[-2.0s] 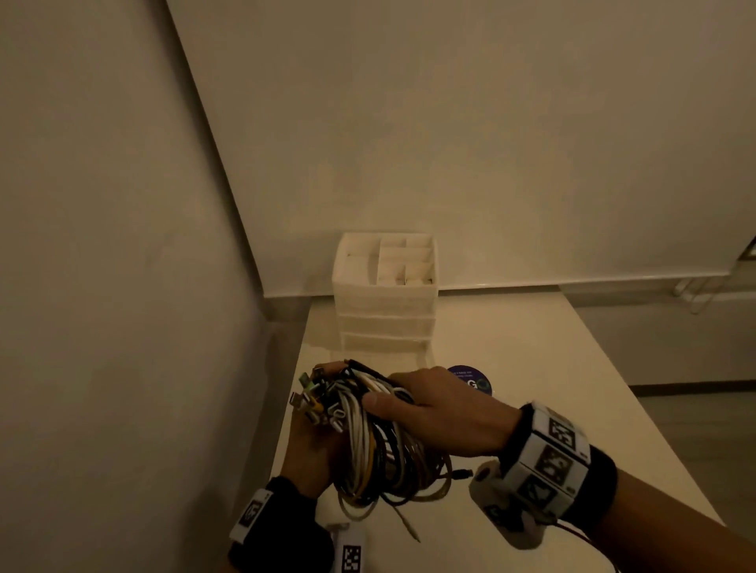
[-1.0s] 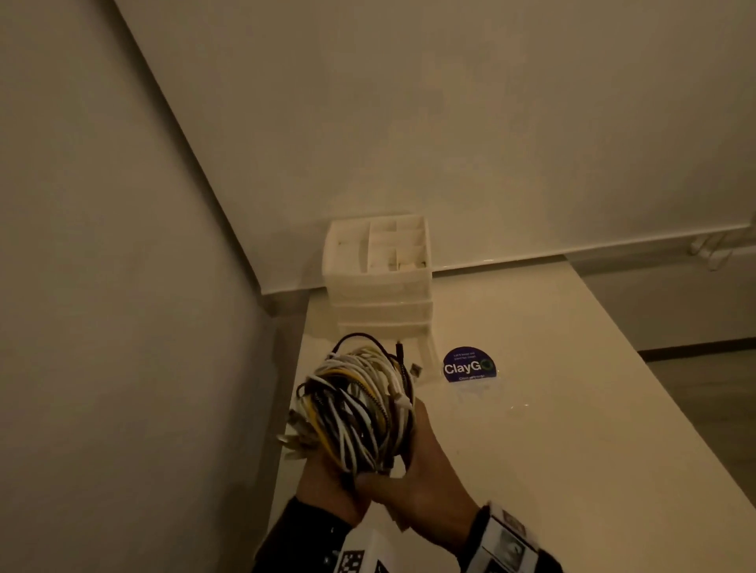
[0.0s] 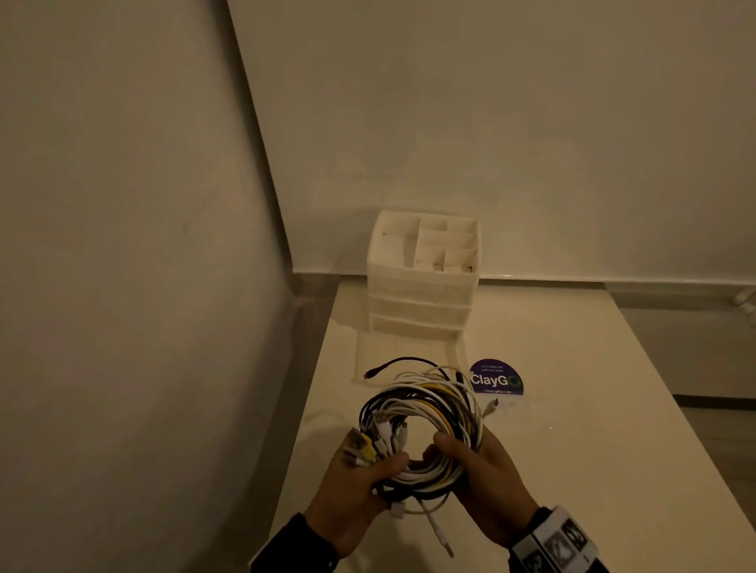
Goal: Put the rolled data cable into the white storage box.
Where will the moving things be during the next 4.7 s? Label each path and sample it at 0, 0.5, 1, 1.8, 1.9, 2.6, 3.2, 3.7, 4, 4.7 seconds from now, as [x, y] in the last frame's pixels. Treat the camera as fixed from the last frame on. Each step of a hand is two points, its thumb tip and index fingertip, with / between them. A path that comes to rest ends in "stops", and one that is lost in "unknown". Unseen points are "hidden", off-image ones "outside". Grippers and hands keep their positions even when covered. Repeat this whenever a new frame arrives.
coiled bundle of data cables: [419, 435] [433, 463] [428, 443] [421, 354] [423, 356] [421, 361] [421, 357] stops
left hand: [411, 467]/[401, 439] [412, 395]/[405, 338] [405, 411]/[415, 407] [403, 326]/[430, 355] [404, 330]/[430, 358] [407, 340]/[408, 349] [406, 339]/[398, 320] [415, 377]/[408, 368] [416, 367]/[405, 365] [397, 337]/[384, 330]
right hand: [438, 441]/[432, 426] [441, 448]/[437, 432] [443, 411]/[445, 422] [440, 334]/[435, 342] [441, 333]/[438, 341] [438, 346]/[423, 349] [434, 351]/[452, 365] [441, 349]/[464, 364] [447, 354]/[455, 360] [457, 328]/[476, 330]

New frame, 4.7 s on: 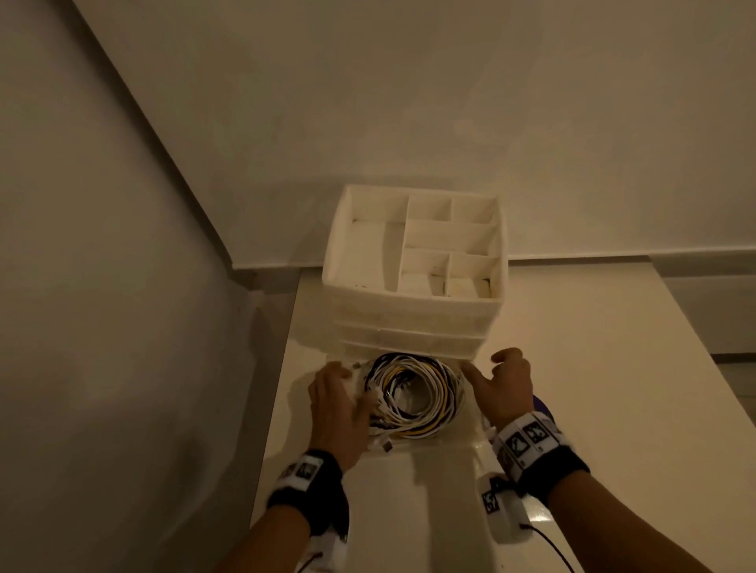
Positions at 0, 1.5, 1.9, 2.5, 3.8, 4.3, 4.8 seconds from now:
coiled bundle of data cables: [411, 396] [406, 392] [406, 392] [404, 395] [401, 367] stops
translucent storage box drawer: [408, 402] [408, 402] [408, 402] [405, 399] [409, 385] [410, 378] [415, 379]
left hand: [376, 391]/[357, 378] [357, 351]/[354, 331] [374, 351]/[362, 323] [384, 345]/[363, 338] [347, 391]/[345, 348] [375, 388]/[355, 345] [390, 365]/[350, 338]
right hand: [462, 363]/[488, 361] [464, 359]/[476, 347] [441, 357]/[479, 350] [425, 357]/[467, 357] [469, 402]/[474, 352] [460, 397]/[474, 356] [464, 392]/[474, 360]

